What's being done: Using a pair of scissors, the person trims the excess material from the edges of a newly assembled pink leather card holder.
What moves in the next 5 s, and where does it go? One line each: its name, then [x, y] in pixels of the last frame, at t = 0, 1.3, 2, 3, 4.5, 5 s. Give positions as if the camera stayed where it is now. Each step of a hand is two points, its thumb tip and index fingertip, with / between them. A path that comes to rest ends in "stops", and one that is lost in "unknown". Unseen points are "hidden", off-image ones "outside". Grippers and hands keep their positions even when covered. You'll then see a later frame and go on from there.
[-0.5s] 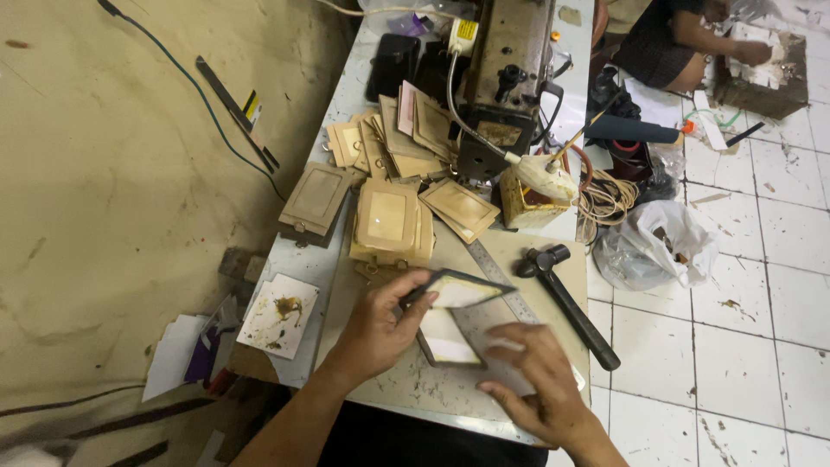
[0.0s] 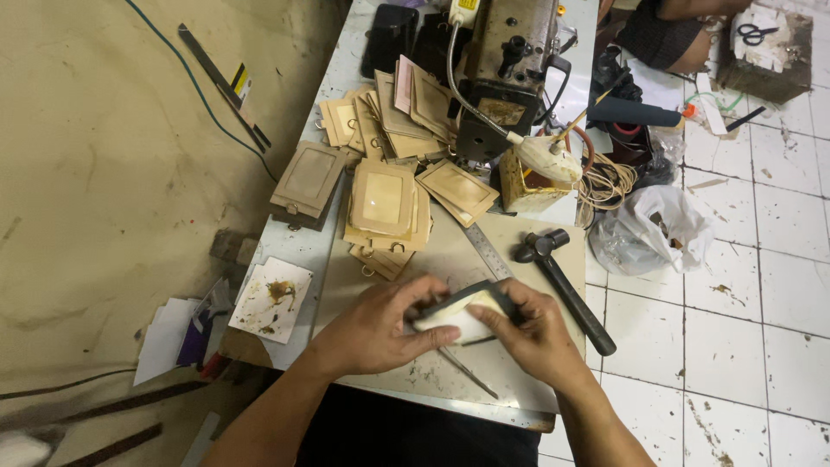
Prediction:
dark leather card holder with white lining: [462, 315] [421, 280] [471, 321] [456, 326] [436, 346] [438, 358]
red-handled scissors: hidden hidden [550, 334] [543, 333] [526, 346] [520, 348]
left hand: [454, 340]/[447, 309] [411, 286]/[423, 254] [463, 331]/[486, 286] [443, 332]/[465, 315] [412, 343]/[417, 346] [419, 350]/[413, 351]
right hand: [472, 311]/[480, 313] [607, 164]/[600, 159] [568, 389]/[530, 264] [569, 399]/[509, 334] [538, 398]/[521, 367] [531, 396]/[517, 371]

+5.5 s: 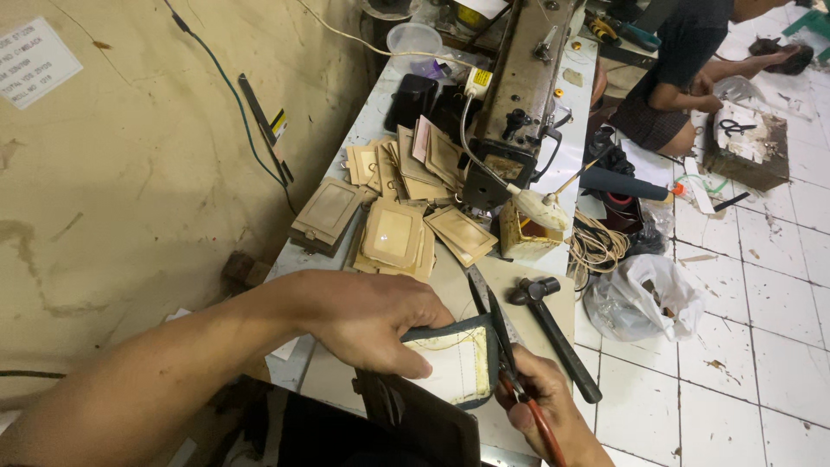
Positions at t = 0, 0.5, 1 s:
left hand: [419, 369]/[418, 370] [418, 374]/[422, 374] [421, 381]/[430, 385]
right hand: [521, 413]/[501, 396] [528, 419]/[484, 384] [523, 422]/[501, 350]

